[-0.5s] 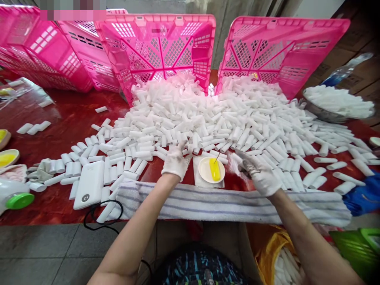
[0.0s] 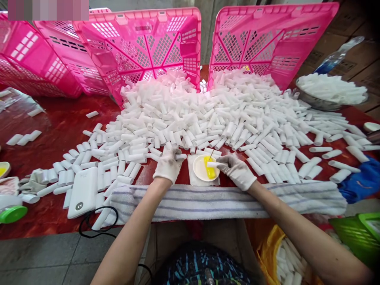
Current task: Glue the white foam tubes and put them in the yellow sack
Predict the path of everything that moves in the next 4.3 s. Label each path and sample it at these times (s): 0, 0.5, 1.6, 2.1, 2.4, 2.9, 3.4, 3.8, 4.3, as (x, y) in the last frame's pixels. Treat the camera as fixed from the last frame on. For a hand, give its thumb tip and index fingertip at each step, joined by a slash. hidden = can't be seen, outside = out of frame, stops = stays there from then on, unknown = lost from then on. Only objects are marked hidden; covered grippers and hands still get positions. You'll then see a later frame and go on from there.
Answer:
white foam tube: (180, 158) (180, 168) (182, 168) (186, 171) (198, 174) (223, 192) (248, 206) hidden hidden
white foam tube: (216, 165) (214, 167) (224, 168) (217, 168) (228, 168) (237, 193) (263, 209) hidden hidden
left hand: (182, 158)/(180, 152) (183, 170)/(181, 165) (191, 170)/(182, 164) (196, 174)/(189, 165) (209, 178)/(200, 169) (227, 177)/(225, 194) (245, 188)/(247, 205) (205, 174)/(203, 168) (189, 166)/(185, 157)
right hand: (217, 165)/(218, 162) (219, 169)/(217, 162) (226, 169)/(230, 168) (220, 157)/(224, 164) (234, 158)/(235, 164) (238, 185)/(240, 190) (271, 193)/(264, 203) unknown

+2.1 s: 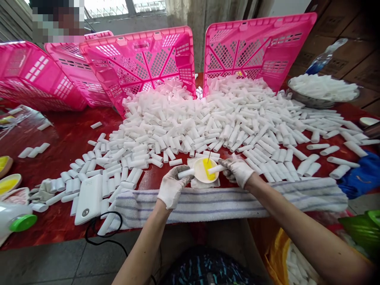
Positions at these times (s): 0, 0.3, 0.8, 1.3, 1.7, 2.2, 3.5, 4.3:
white foam tube: (186, 173) (197, 176) (222, 192) (247, 205) hidden hidden hidden hidden
white foam tube: (216, 169) (226, 169) (235, 192) (260, 207) hidden hidden hidden hidden
white foam tube: hidden hidden hidden hidden hidden (185, 165) (184, 167) (210, 182)
white foam tube: hidden hidden hidden hidden hidden (250, 163) (214, 172) (227, 179)
left hand: (195, 176)/(189, 168) (207, 179)/(199, 171) (225, 178)/(224, 194) (242, 187)/(246, 204) (204, 175)/(202, 170) (189, 169)/(185, 160) (190, 167)/(186, 163) (214, 187)/(213, 177)
right hand: (219, 159)/(223, 165) (231, 159)/(233, 165) (235, 184)/(238, 190) (266, 190)/(261, 201) unknown

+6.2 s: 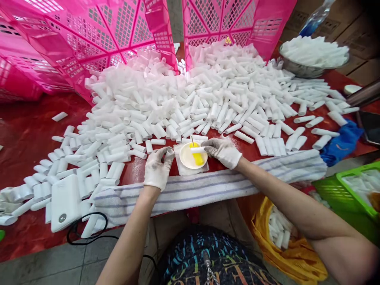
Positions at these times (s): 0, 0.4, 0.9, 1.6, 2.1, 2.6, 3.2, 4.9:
white foam tube: (168, 154) (169, 159) (168, 160) (196, 176) (223, 188) hidden hidden hidden
white foam tube: (198, 150) (200, 156) (202, 158) (213, 169) (234, 186) hidden hidden hidden
white foam tube: hidden hidden hidden hidden hidden hidden (171, 159) (200, 182)
white foam tube: hidden (243, 151) (243, 151) (243, 151) (243, 151) (243, 154) (198, 152) (218, 181)
left hand: (171, 153)/(169, 149) (172, 160)/(171, 154) (172, 160)/(170, 155) (203, 179)/(201, 171) (220, 177)/(225, 180) (162, 146)/(161, 141) (174, 158)/(171, 155) (210, 181)/(207, 180)
right hand: (204, 148)/(202, 147) (206, 154)/(203, 152) (206, 160)/(204, 154) (217, 159)/(217, 163) (240, 175)/(239, 184) (246, 148)/(240, 144) (204, 149)/(201, 147) (220, 174)/(220, 173)

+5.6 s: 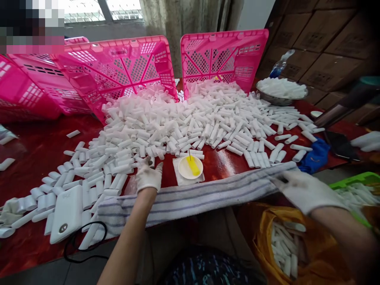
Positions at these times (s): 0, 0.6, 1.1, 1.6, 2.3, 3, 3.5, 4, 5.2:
white foam tube: hidden hidden (163, 159) (170, 168) (176, 176) (203, 188) (221, 188) hidden hidden
white foam tube: hidden (222, 154) (196, 162) (197, 166) (203, 174) (211, 186) (228, 185) hidden hidden
white foam tube: hidden hidden hidden hidden hidden (168, 182) (168, 182) (172, 178) (171, 164)
left hand: (163, 162)/(152, 157) (165, 157)/(161, 151) (167, 160)/(166, 156) (173, 169)/(173, 168) (181, 178)/(177, 171) (198, 176)/(202, 186) (214, 179)/(216, 183) (173, 181)/(173, 177) (174, 164)/(172, 161)
right hand: (268, 176)/(272, 180) (224, 156)/(226, 157) (201, 162)/(201, 158) (200, 167)/(197, 160) (207, 176)/(208, 173) (212, 174)/(214, 184) (226, 169)/(225, 181) unknown

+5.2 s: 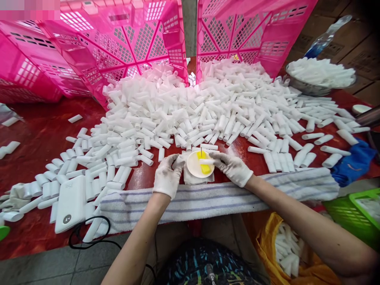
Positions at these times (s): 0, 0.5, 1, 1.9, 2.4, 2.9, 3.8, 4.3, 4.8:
white foam tube: (179, 162) (181, 165) (195, 176) (208, 191) (229, 198) (323, 253) hidden hidden hidden
white foam tube: (207, 162) (208, 167) (218, 172) (222, 194) (241, 202) (335, 248) hidden hidden hidden
white foam tube: hidden hidden hidden hidden hidden hidden (249, 136) (204, 157) (206, 164)
left hand: (181, 161)/(179, 156) (186, 165)/(182, 160) (198, 181)/(196, 172) (209, 180)/(211, 196) (227, 184)/(232, 199) (165, 153)/(157, 150) (184, 167)/(181, 161) (181, 165)/(179, 160) (180, 164)/(179, 160)
right hand: (212, 163)/(209, 158) (212, 167)/(212, 166) (227, 171)/(225, 167) (227, 191)/(226, 193) (242, 186)/(242, 197) (301, 183)/(319, 184) (250, 138)/(249, 137) (212, 154)/(209, 152) (210, 161)/(204, 157)

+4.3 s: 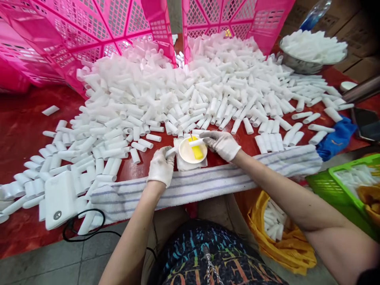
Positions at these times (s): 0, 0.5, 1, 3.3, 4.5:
white foam tube: (197, 142) (198, 149) (200, 151) hidden hidden
white foam tube: hidden hidden hidden (169, 143) (176, 150)
left hand: (173, 153)/(171, 148) (172, 152)/(170, 147) (175, 155)/(173, 148) (171, 144)/(167, 141) (177, 153)/(176, 145)
right hand: (204, 138)/(201, 137) (202, 146)/(196, 143) (206, 151)/(203, 144) unknown

